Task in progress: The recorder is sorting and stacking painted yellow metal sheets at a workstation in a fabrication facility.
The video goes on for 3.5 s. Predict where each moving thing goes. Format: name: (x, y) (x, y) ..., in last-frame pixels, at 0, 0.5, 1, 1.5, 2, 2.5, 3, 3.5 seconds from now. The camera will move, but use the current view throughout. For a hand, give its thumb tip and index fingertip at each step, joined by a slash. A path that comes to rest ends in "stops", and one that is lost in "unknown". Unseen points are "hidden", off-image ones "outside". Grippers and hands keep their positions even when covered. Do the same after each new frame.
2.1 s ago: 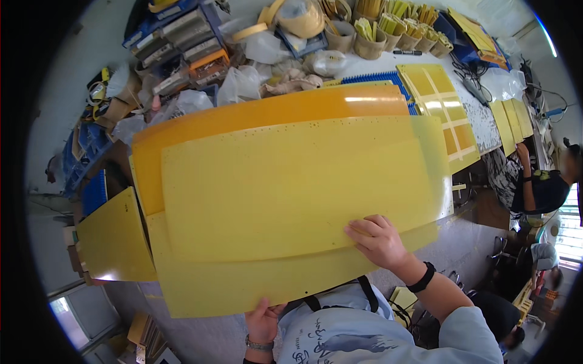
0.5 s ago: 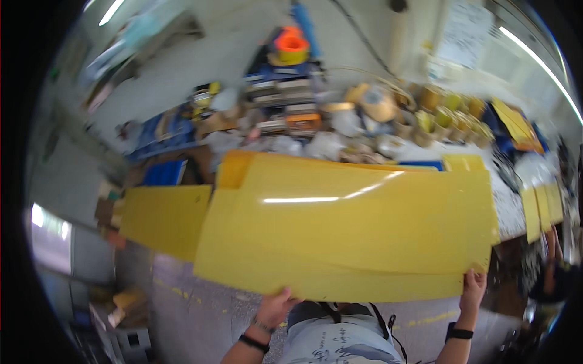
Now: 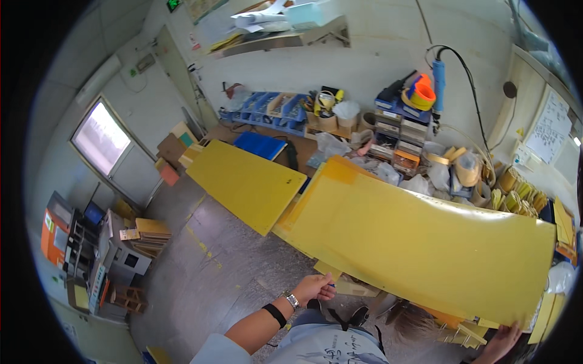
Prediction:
long yellow sheet with drilled holes: (428, 259) (405, 266) (341, 278) (188, 199) (222, 184) (230, 177) (209, 184) (212, 175)
left hand: (329, 274)/(332, 286) (317, 288)/(338, 304) (221, 288)/(245, 298) (169, 266)/(173, 262) (171, 233)/(173, 231) (195, 197)/(200, 194) (190, 187)/(197, 187) (187, 176)/(193, 180)

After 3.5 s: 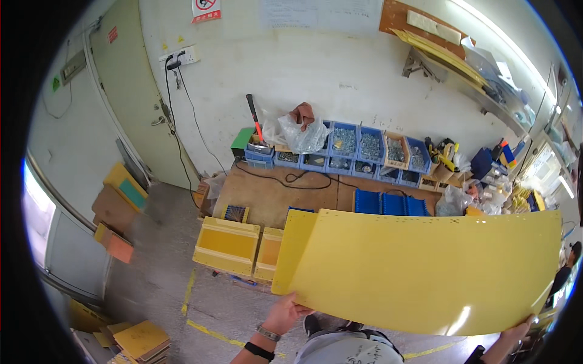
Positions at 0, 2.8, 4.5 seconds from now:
long yellow sheet with drilled holes: (433, 271) (468, 292) (410, 267)
left hand: (293, 291)/(308, 291) (347, 307)/(346, 303) (304, 305)/(291, 281)

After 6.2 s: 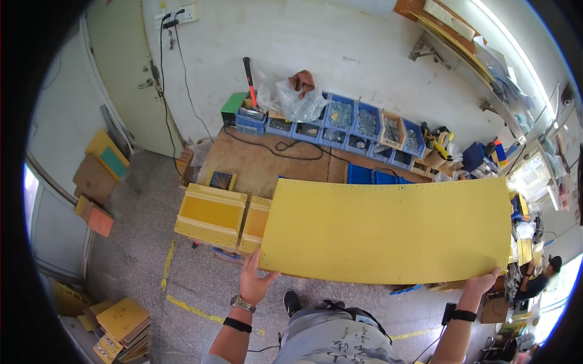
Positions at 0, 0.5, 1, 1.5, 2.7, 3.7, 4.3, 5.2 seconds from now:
long yellow sheet with drilled holes: (392, 232) (383, 234) (387, 238) (387, 240) (383, 242) (384, 244) (360, 242) (405, 243)
left hand: (278, 274)/(262, 249) (277, 274)/(263, 249) (277, 273)/(264, 250) (275, 274)/(262, 250) (277, 274)/(259, 250) (270, 274)/(255, 249) (267, 274)/(250, 250) (430, 289)/(437, 275)
right hand: (499, 268)/(495, 256) (494, 267)/(489, 255) (490, 264)/(484, 255) (485, 264)/(480, 256) (477, 267)/(471, 261) (468, 269)/(461, 264) (440, 285)/(433, 290) (443, 276)/(434, 282)

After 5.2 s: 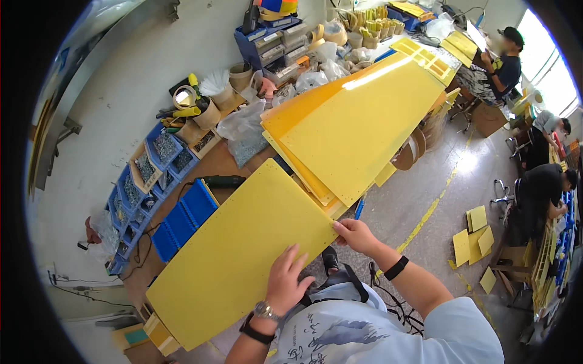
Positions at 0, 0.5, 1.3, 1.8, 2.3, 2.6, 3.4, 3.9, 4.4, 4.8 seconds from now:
long yellow sheet with drilled holes: (241, 250) (239, 247) (228, 257) (231, 252) (236, 257) (232, 269) (194, 303) (197, 293) (216, 279) (230, 273)
left hand: (308, 277)/(301, 256) (293, 231)/(279, 210) (297, 194)/(280, 176) (306, 257)/(307, 253) (322, 248)/(332, 247) (325, 243)/(335, 247) (193, 349)/(202, 342) (192, 343)/(200, 344) (157, 300)/(162, 300) (160, 291)/(165, 293)
right hand: (335, 223)/(334, 234) (323, 209)/(327, 202) (279, 163)/(290, 167) (329, 209)/(340, 214) (328, 226)/(337, 230) (330, 221)/(340, 221) (242, 342)/(230, 333) (204, 352)/(188, 341) (167, 310)/(157, 295) (166, 310)/(158, 295)

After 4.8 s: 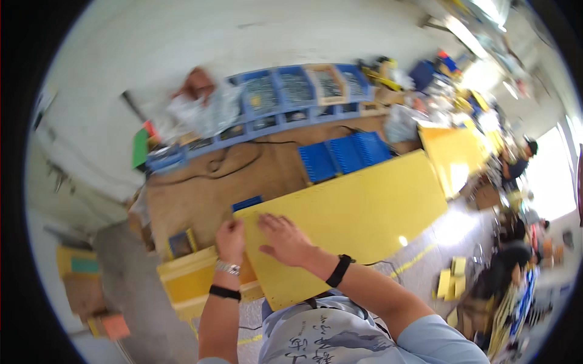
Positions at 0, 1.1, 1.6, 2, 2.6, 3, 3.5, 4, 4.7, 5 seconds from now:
long yellow sheet with drilled holes: (346, 223) (339, 206) (339, 206) (339, 206) (339, 206) (339, 206) (339, 206) (339, 206) (345, 221) (345, 227)
left hand: (240, 219)/(239, 224) (431, 281)/(428, 274) (436, 228)/(440, 213) (433, 221)/(436, 210) (393, 294)/(381, 293) (357, 339)/(353, 341) (311, 338)/(309, 337) (263, 323)/(263, 320) (260, 291)/(264, 293) (260, 294)/(263, 298)
right hand: (264, 244)/(262, 219) (431, 307)/(428, 306) (447, 288)/(444, 286) (454, 267)/(450, 267) (436, 233)/(432, 233) (429, 246)/(426, 244) (432, 221)/(429, 221) (410, 195)/(408, 193) (404, 202)/(407, 193) (397, 223)/(400, 213)

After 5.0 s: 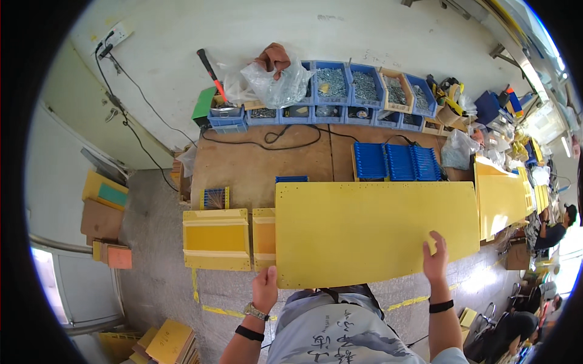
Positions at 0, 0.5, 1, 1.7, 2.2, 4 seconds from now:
long yellow sheet with drilled holes: (378, 234) (382, 233) (378, 224) (381, 224) (385, 221) (372, 233)
left hand: (273, 268)/(274, 274) (274, 261)/(274, 270) (269, 258)/(271, 262) (265, 256)/(263, 261) (259, 253)/(254, 254) (271, 250)/(268, 260)
right hand: (428, 245)/(434, 235) (402, 277)/(407, 268) (396, 284)/(399, 277) (415, 280)/(417, 275) (463, 253)/(465, 252) (472, 211)/(472, 217)

